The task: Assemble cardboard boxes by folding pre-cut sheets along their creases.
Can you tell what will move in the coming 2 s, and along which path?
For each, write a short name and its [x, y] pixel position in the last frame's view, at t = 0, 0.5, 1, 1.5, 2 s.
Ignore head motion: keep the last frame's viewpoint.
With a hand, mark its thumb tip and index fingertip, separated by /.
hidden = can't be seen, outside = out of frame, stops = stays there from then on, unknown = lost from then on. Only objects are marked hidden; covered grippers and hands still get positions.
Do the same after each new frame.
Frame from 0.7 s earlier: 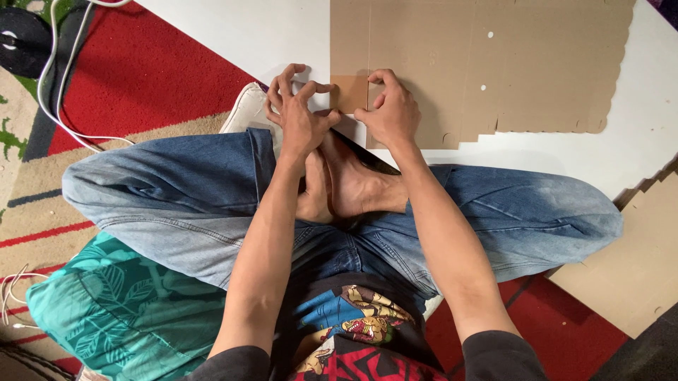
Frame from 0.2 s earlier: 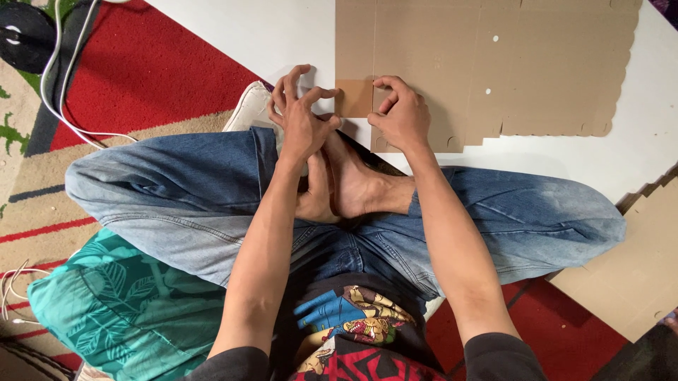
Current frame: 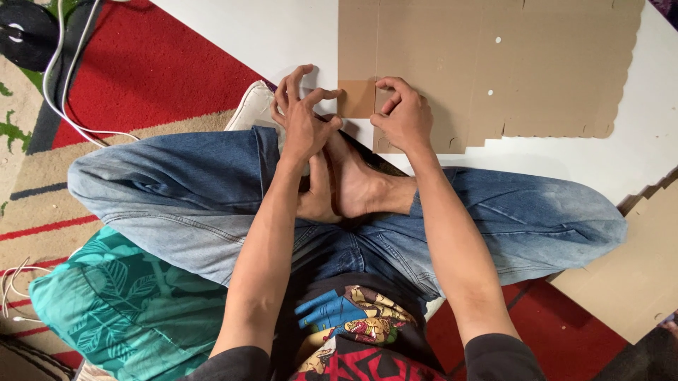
right hand: [380, 119]/[377, 89] [380, 118]/[377, 89] [362, 117]/[377, 89] [361, 118]/[378, 89] [376, 119]/[378, 89]

